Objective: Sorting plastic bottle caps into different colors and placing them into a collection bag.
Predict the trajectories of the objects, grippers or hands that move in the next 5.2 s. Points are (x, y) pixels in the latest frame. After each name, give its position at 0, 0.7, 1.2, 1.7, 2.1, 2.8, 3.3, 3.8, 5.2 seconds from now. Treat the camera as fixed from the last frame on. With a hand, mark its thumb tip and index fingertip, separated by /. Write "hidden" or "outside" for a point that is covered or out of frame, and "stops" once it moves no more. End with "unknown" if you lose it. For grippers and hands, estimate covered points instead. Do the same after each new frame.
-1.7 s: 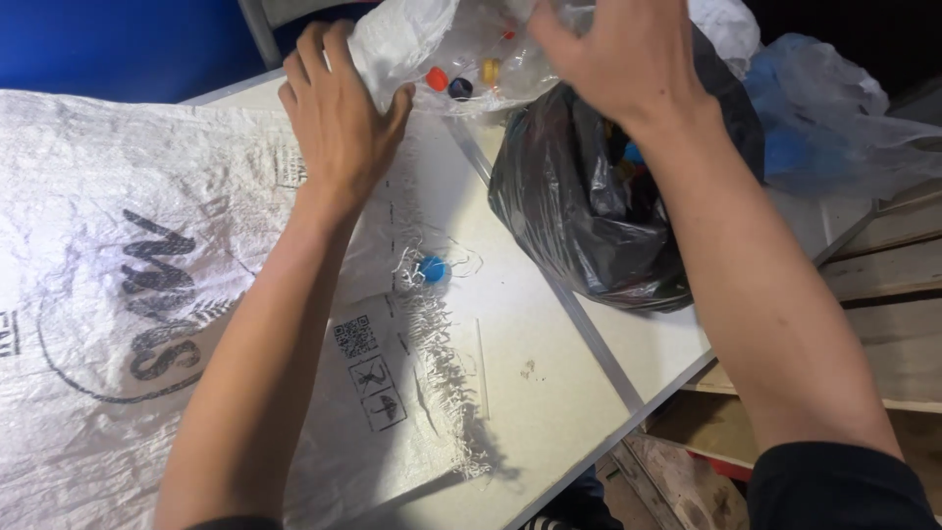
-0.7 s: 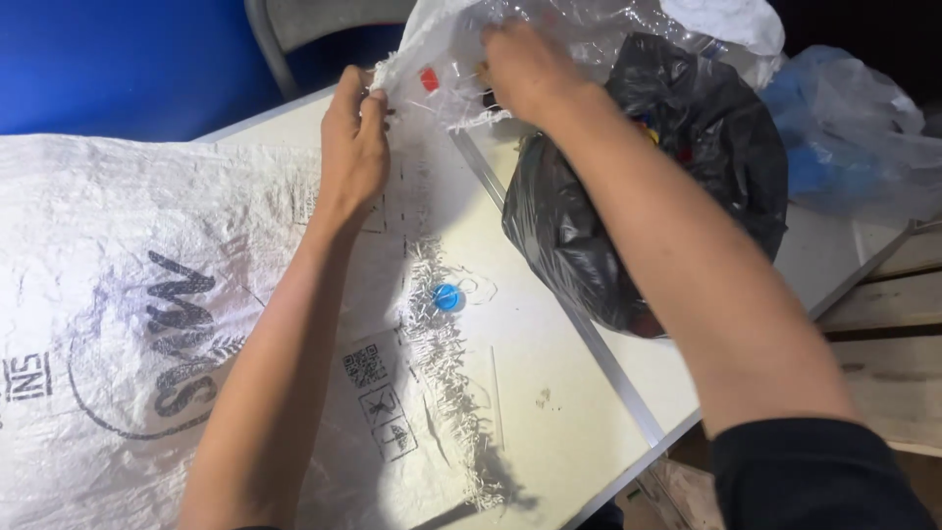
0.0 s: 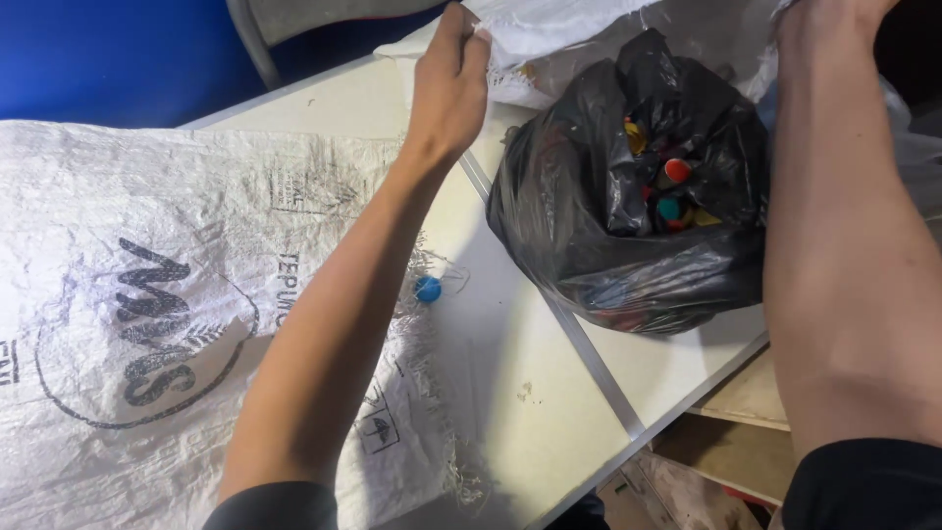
white woven sack holding capped bottles: (603, 32) (621, 24) (553, 43) (479, 17) (428, 36) stops
printed white flour sack: (140, 324) (140, 324) (140, 324) (140, 324) (140, 324) (26, 337) (35, 339) (49, 338) outside
left hand: (476, 35)/(472, 39) (488, 45)/(482, 56) (424, 148)/(398, 117) (346, 252)/(309, 202) (277, 356)/(236, 308) (224, 371)/(209, 359) (194, 408)/(181, 400) (249, 381)/(209, 347) (268, 365)/(171, 311)
right hand: (677, 24)/outside (517, 89)/outside (578, 15)/outside outside outside (359, 285)/(373, 273) (297, 291)/(273, 268) (308, 300)/(290, 280) (294, 315)/(296, 282)

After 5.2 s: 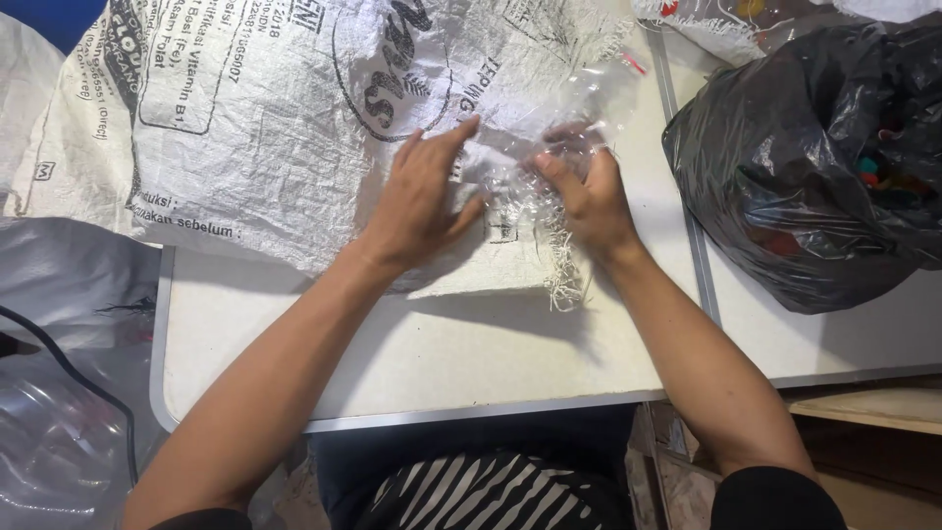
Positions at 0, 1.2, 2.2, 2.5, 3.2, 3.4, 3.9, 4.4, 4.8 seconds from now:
clear plastic bottle with red neck ring: (559, 147) (509, 140) (430, 168) (424, 164) (429, 163) (428, 163) (428, 162) (464, 143) (451, 176)
left hand: (482, 197)/(464, 110) (456, 170)/(476, 154) (470, 224)/(504, 159) (476, 226)/(493, 153) (475, 228)/(492, 161) (480, 228)/(496, 160) (477, 224)/(494, 155) (470, 179)/(462, 118) (435, 152)/(378, 83)
right hand: (544, 157)/(550, 139) (530, 177)/(519, 156) (519, 202)/(515, 179) (533, 173)/(530, 164) (636, 133)/(635, 116) (874, 116)/(871, 91) (867, 150)/(880, 103) (892, 132)/(927, 82) (842, 181)/(846, 137)

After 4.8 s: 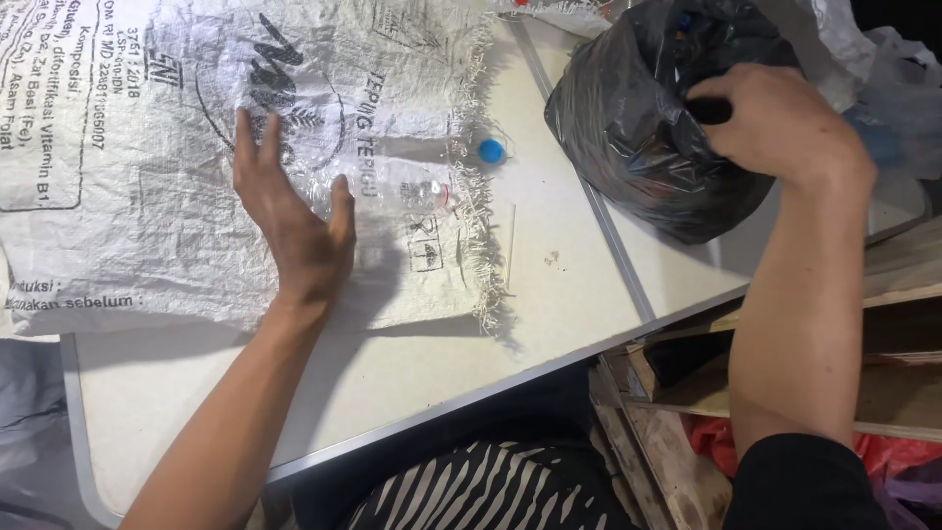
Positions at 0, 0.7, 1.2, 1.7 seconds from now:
left hand: (340, 175)/(262, 119) (428, 235)/(402, 174) stops
right hand: (707, 127)/(700, 88) (775, 56)/(763, 32) (696, 94)/(706, 57) (695, 86)/(700, 55)

